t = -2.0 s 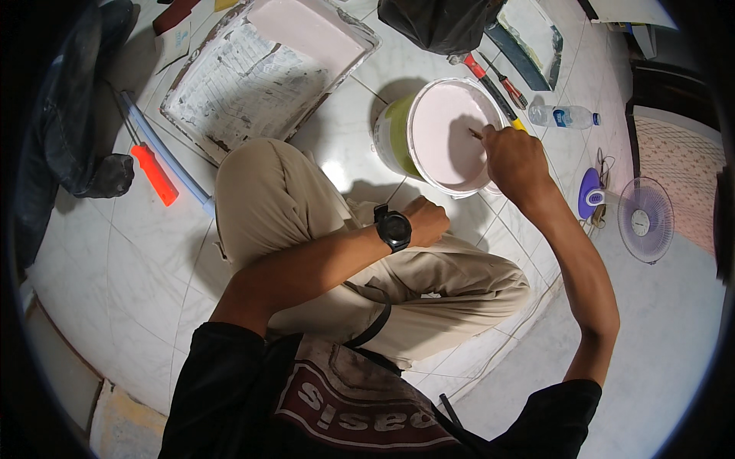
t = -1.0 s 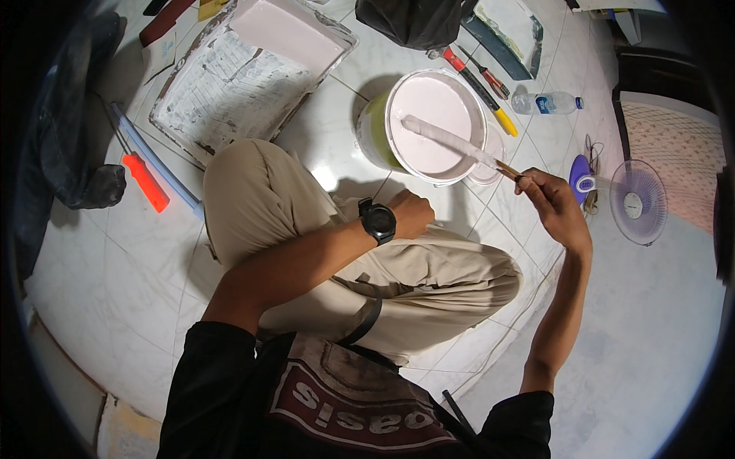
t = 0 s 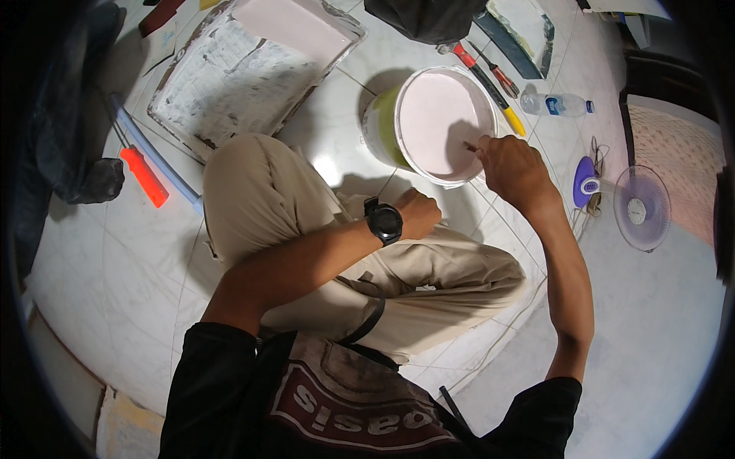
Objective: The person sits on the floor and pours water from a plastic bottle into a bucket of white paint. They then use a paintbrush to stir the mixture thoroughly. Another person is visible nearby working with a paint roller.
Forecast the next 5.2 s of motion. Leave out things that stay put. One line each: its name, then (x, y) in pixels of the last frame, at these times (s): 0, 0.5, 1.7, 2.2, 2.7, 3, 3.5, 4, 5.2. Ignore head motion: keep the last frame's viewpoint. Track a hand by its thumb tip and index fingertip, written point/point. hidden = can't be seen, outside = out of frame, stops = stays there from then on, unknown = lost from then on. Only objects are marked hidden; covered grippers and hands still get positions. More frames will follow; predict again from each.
paint-coated wooden stirring sticks: (471, 147) (461, 140) (461, 139) (463, 121) (457, 143) (472, 112) (457, 153) (467, 123) (471, 116)
right hand: (480, 153)/(491, 158) (489, 155)/(486, 159) (487, 146)/(487, 153) (482, 137)/(480, 129) (477, 147)/(479, 147) (498, 126)/(499, 122) (470, 157)/(477, 156) (499, 137)/(503, 139) (506, 131)/(509, 131)

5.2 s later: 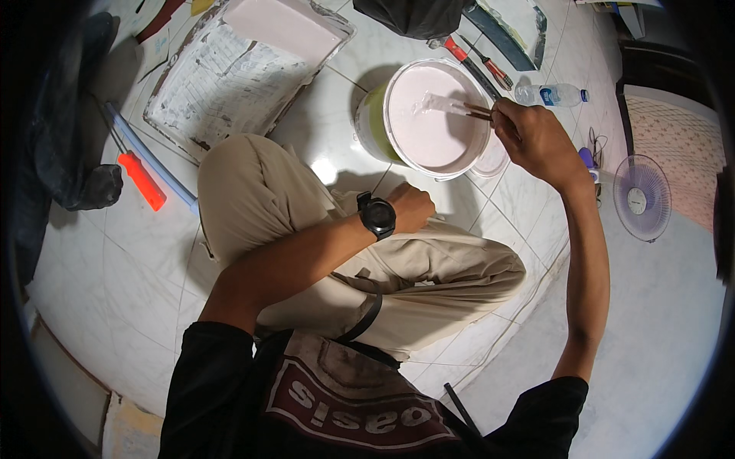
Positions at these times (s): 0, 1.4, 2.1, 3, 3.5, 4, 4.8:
paint-coated wooden stirring sticks: (463, 108) (462, 128) (459, 118) (448, 136) (471, 121) (452, 112) (449, 131)
right hand: (499, 122)/(502, 122) (475, 139)/(483, 139) (485, 130)/(492, 131) (465, 140)/(471, 140) (524, 146)/(530, 147) (468, 126)/(476, 118) (465, 139)/(471, 137)

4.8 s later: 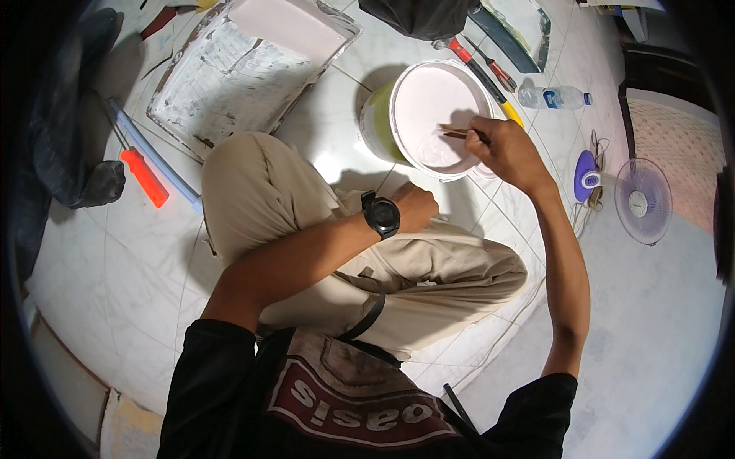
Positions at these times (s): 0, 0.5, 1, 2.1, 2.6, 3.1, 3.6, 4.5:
paint-coated wooden stirring sticks: (452, 132) (469, 123) (447, 148) (456, 123) (465, 145) (461, 134) (454, 128) (438, 143)
right hand: (469, 140)/(475, 138) (479, 144)/(485, 129) (461, 153)/(468, 151) (471, 135)/(479, 130) (472, 158)/(484, 155) (491, 148)/(495, 151) (473, 140)/(481, 136) (455, 152)/(463, 149)

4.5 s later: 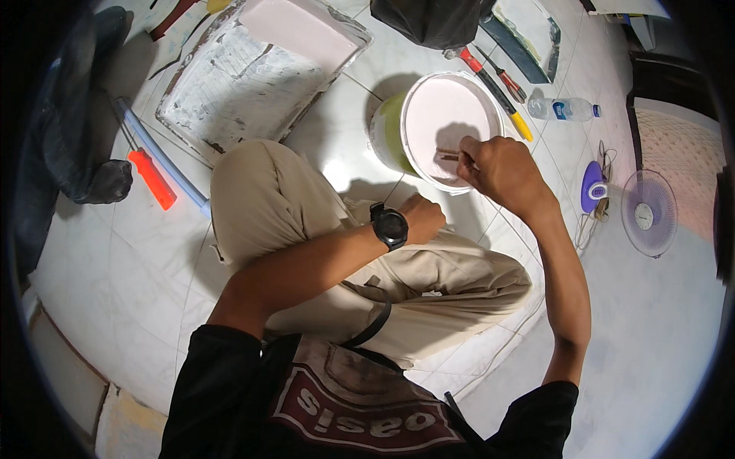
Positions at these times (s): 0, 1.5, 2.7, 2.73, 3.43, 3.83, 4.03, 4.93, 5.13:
paint-coated wooden stirring sticks: (448, 155) (486, 127) (489, 128) (486, 127) (470, 158) (486, 127) (477, 145) (482, 127) (472, 142)
right hand: (465, 165)/(473, 162) (513, 150)/(520, 147) (515, 155)/(523, 151) (510, 156)/(518, 150) (488, 167)/(494, 166) (502, 149)/(511, 145) (486, 161)/(496, 155) (496, 148)/(506, 141) (482, 157)/(491, 149)

